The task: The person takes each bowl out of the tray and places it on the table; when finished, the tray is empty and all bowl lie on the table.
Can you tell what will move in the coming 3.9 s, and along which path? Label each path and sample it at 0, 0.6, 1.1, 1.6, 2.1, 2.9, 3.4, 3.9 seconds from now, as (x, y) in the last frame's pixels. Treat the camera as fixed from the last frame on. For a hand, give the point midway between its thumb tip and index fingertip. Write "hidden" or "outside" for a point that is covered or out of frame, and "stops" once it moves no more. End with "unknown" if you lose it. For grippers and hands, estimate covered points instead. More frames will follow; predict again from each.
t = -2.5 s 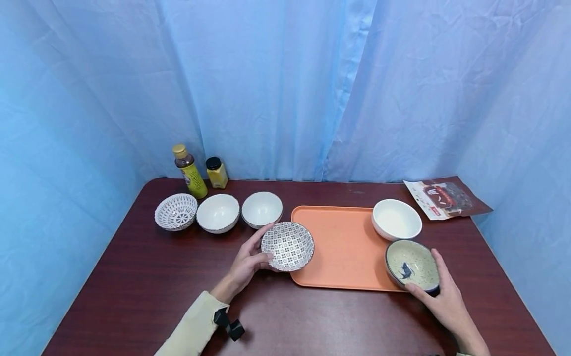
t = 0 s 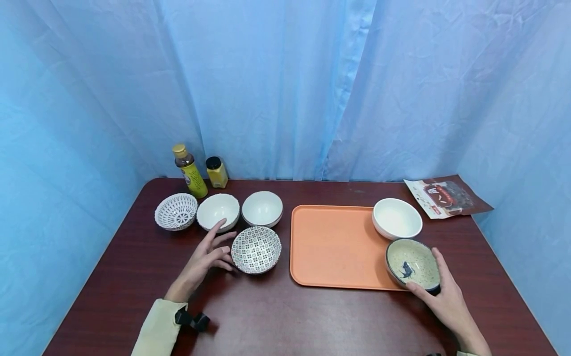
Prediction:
left hand: (233, 232) (222, 224) (251, 219) (298, 214) (343, 213) (371, 206) (379, 210) (385, 211)

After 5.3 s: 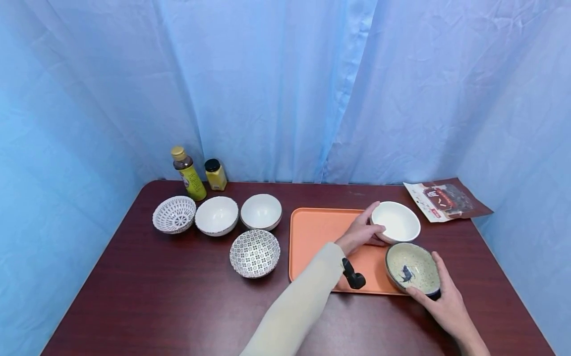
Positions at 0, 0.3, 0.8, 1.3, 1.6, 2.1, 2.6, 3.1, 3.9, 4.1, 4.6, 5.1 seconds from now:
plain white bowl: (395, 222) (391, 223) (383, 224) (374, 228) (366, 229) (362, 231) (357, 233) (350, 235) (313, 230) (302, 231) (280, 234) (256, 235)
left hand: (387, 214) (382, 214) (373, 215) (366, 217) (357, 218) (352, 221) (346, 222) (338, 225) (300, 220) (289, 221) (267, 225) (244, 227)

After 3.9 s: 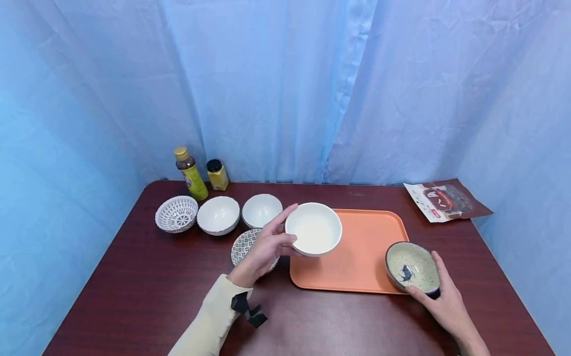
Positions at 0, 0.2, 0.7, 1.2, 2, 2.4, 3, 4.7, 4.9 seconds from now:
plain white bowl: (313, 229) (303, 230) (281, 233) (257, 234) (220, 238) (200, 245) (196, 253) (205, 254) (206, 254)
left hand: (301, 220) (290, 221) (268, 224) (245, 227) (208, 233) (188, 241) (185, 250) (190, 250) (182, 247)

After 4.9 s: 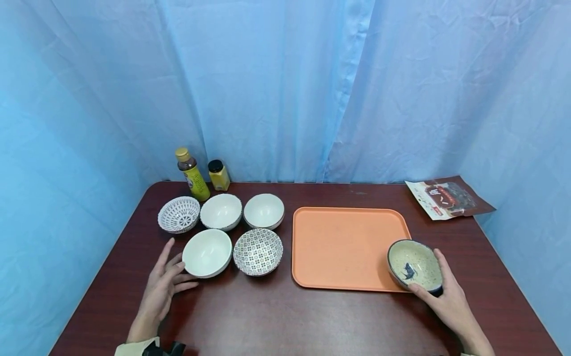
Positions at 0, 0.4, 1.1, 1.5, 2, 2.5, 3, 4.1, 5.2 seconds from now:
beige bowl with blue motif: (415, 266) (415, 266) (415, 266) (415, 266) (416, 266) (416, 266) (416, 266) (417, 266) (385, 251)
left hand: (184, 247) (163, 240) (229, 213) (291, 213) (347, 223) (376, 234) (389, 241) (404, 252) (372, 238)

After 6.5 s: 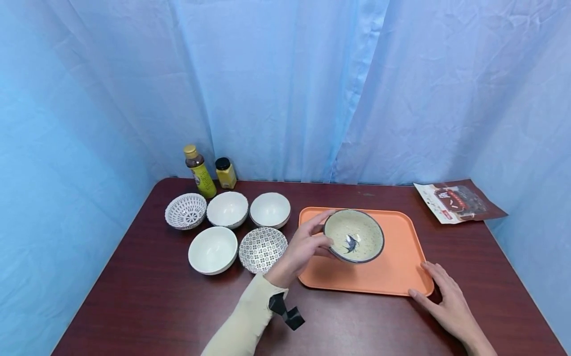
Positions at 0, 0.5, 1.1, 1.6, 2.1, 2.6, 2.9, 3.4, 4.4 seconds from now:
beige bowl with blue motif: (353, 236) (314, 226) (266, 219) (222, 219) (185, 222) (164, 235) (161, 242) (162, 251) hidden
left hand: (338, 224) (298, 216) (251, 212) (209, 215) (173, 220) (151, 235) (149, 243) (151, 252) unknown

